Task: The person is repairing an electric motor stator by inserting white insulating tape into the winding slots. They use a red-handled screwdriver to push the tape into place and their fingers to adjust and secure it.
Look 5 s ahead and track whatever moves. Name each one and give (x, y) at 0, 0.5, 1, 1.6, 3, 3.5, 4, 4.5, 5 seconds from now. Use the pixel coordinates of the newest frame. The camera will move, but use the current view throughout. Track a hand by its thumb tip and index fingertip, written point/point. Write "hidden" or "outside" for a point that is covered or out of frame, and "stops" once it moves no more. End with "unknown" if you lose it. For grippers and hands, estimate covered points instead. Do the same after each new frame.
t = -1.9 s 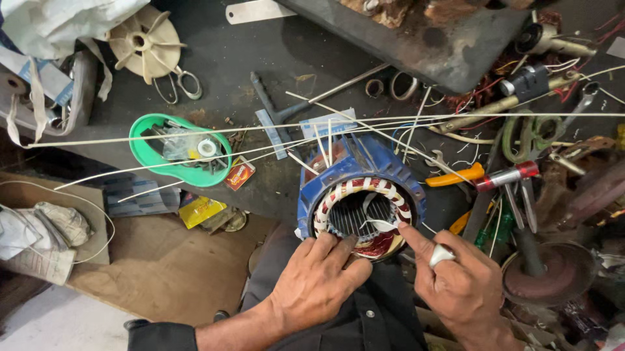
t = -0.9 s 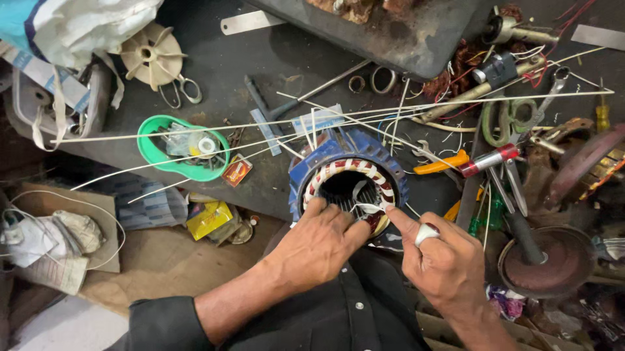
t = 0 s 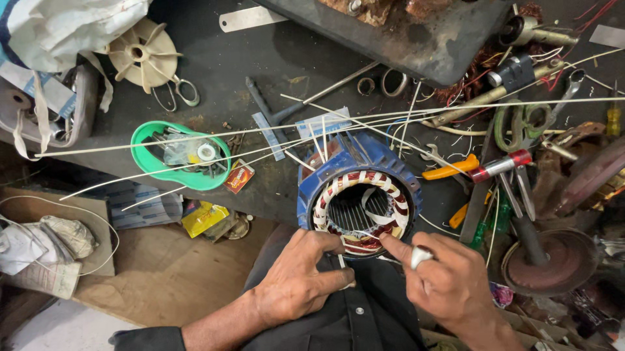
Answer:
blue motor stator: (358, 197) (356, 198) (346, 206) (357, 214) (364, 176) (366, 178) (377, 195) (375, 201) (373, 202)
long white insulating tape: (344, 266) (341, 280) (359, 283) (343, 285) (390, 296) (480, 350) (540, 312) (534, 308) (529, 316)
thin white wire loop needle: (359, 247) (352, 248) hidden hidden outside outside outside stops
left hand: (340, 285)/(352, 276) (333, 287)/(345, 278) (309, 273)/(318, 271) (325, 242)/(322, 238) (386, 186)/(370, 170) (388, 193)/(370, 187) (390, 225)/(384, 209) (367, 230)/(381, 214) (359, 244)/(354, 239)
right hand: (408, 255)/(385, 233) (377, 236)/(360, 229) (361, 221)/(349, 215) (356, 249)/(337, 250) (435, 338)/(421, 318) outside/(518, 321) (367, 249)/(389, 203) (377, 221)/(383, 198) (378, 236)/(391, 202)

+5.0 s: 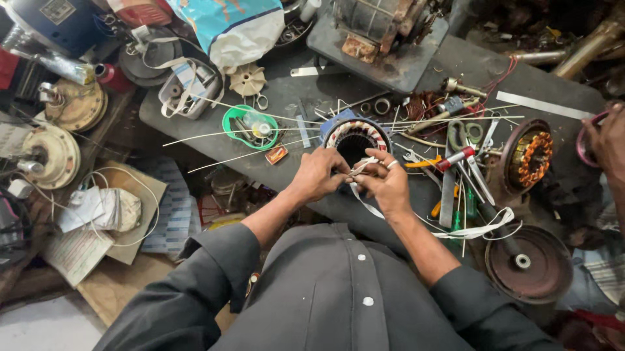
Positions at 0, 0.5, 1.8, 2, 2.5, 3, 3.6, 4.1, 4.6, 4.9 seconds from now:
blue motor stator: (354, 146) (347, 142) (343, 148) (339, 152) (339, 161) (341, 158) (342, 158) (352, 154) (332, 163) (337, 165)
long white insulating tape: (469, 232) (444, 221) (420, 239) (408, 241) (362, 215) (358, 213) (394, 220) (394, 206) (377, 215) (355, 221)
left hand: (346, 179)/(343, 175) (338, 176)/(337, 169) (329, 184)/(340, 174) (329, 184)/(337, 177) (332, 198)/(340, 185) (338, 204)/(336, 180) (341, 173)/(335, 151) (373, 154)/(362, 125) (320, 173)/(297, 154) (318, 174)/(303, 149)
right hand: (359, 176)/(366, 154) (353, 175)/(360, 154) (345, 163)/(349, 161) (357, 185)/(368, 184) (382, 231)/(382, 249) (367, 210)/(367, 208) (379, 184)/(377, 193) (393, 198)/(394, 205) (376, 209)/(374, 218) (355, 214)/(349, 222)

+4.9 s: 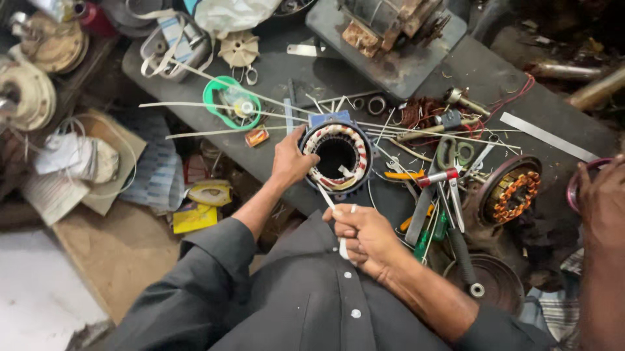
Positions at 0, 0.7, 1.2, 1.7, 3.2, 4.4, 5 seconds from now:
blue motor stator: (336, 154) (323, 151) (328, 148) (325, 149) (326, 143) (321, 139) (328, 142)
long white insulating tape: (339, 224) (305, 222) (317, 242) (314, 243) (315, 230) (326, 232) (339, 237)
red-headed mallet: (448, 212) (448, 212) (439, 201) (353, 177) (343, 176) (345, 161) (348, 173)
left hand: (315, 159)/(304, 128) (305, 164)/(299, 171) (307, 183)/(284, 180) (308, 178)/(285, 176) (311, 173)/(290, 176) stops
right hand: (341, 216)/(333, 223) (334, 228)/(332, 224) (443, 216)/(448, 215) (358, 180)/(354, 153) (344, 180)/(343, 155) (348, 175)/(342, 150) (353, 179)/(345, 155)

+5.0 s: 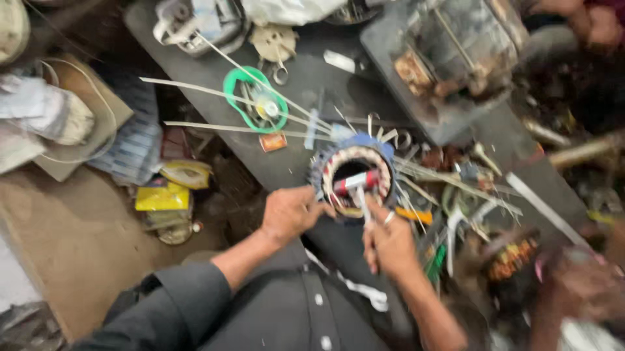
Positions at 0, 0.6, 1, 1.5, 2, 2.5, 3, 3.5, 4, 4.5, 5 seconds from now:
blue motor stator: (354, 175) (350, 175) (347, 169) (344, 165) (346, 170) (344, 161) (346, 162) (349, 166) (348, 168) (350, 172) (345, 179)
long white insulating tape: (344, 280) (350, 286) (346, 277) (347, 270) (352, 270) (354, 256) (353, 254) (353, 263) (345, 272) (333, 280) (332, 300)
red-headed mallet: (366, 213) (360, 212) (353, 204) (368, 199) (387, 190) (375, 186) (381, 195) (377, 199) (351, 202) (357, 214) (349, 235)
right hand: (369, 220)/(367, 191) (360, 222)/(360, 192) (355, 222)/(347, 195) (374, 217)/(373, 186) (381, 214)/(375, 183) (380, 214)/(371, 185) (390, 223)/(378, 194) (380, 219)/(374, 192) (364, 225)/(356, 193) (356, 221)/(360, 191) (353, 227)/(343, 199)

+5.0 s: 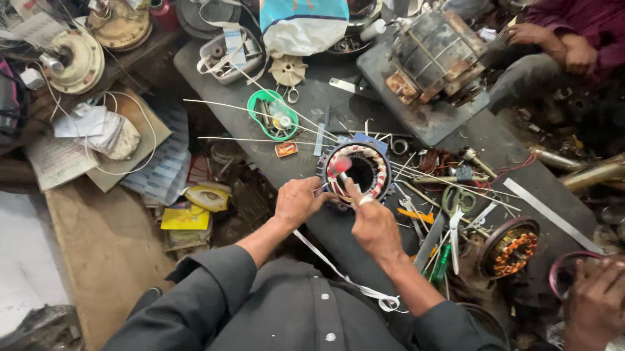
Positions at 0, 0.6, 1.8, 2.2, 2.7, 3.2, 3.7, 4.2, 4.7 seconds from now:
blue motor stator: (355, 168) (365, 178) (380, 158) (375, 163) (375, 163) (375, 163) (384, 161) (376, 166) (361, 162)
long white insulating tape: (347, 279) (330, 203) (346, 212) (351, 245) (334, 245) (334, 229) (340, 214) (337, 219) (331, 229)
red-headed mallet: (355, 195) (454, 254) (462, 256) stops
left hand: (336, 195)/(317, 194) (332, 210)/(324, 214) (348, 175)/(352, 166) (330, 193)/(329, 200) (329, 199)/(325, 205) (330, 203)/(326, 190) (346, 183)/(365, 163) (337, 183)/(350, 182) (340, 178)/(347, 181)
right hand: (362, 203)/(351, 174) (431, 258)/(443, 236) (381, 189)/(377, 186) (319, 236)/(312, 224) (326, 233)/(322, 233) (350, 199)/(357, 191) (361, 193)/(359, 186) (367, 192)/(370, 190) (375, 243)/(378, 233)

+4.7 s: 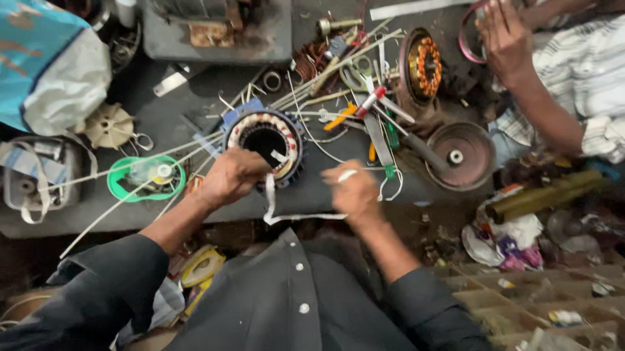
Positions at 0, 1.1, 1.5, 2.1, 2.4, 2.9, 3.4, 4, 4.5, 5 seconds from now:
long white insulating tape: (298, 216) (284, 202) (287, 198) (275, 183) (275, 178) (271, 179) (271, 180) (272, 182) (269, 181) (268, 178)
thin white wire loop needle: (394, 187) (280, 137) (278, 137) (263, 158) (265, 148) (264, 154) (267, 144) (266, 149) (261, 144) (261, 146)
left hand: (260, 176)/(267, 172) (264, 180)/(272, 168) (267, 183)/(273, 175) (268, 184)/(270, 174) (263, 180)/(270, 168) (267, 187)/(272, 171) (268, 195)/(274, 178) stops
right hand: (337, 185)/(332, 177) (294, 158)/(291, 158) (296, 156)/(297, 153) (277, 168)/(274, 152) (287, 152)/(288, 151) (291, 154)/(286, 148) (290, 146)/(285, 139) (298, 163)/(286, 153) (293, 156)/(279, 143) (294, 160)/(283, 150)

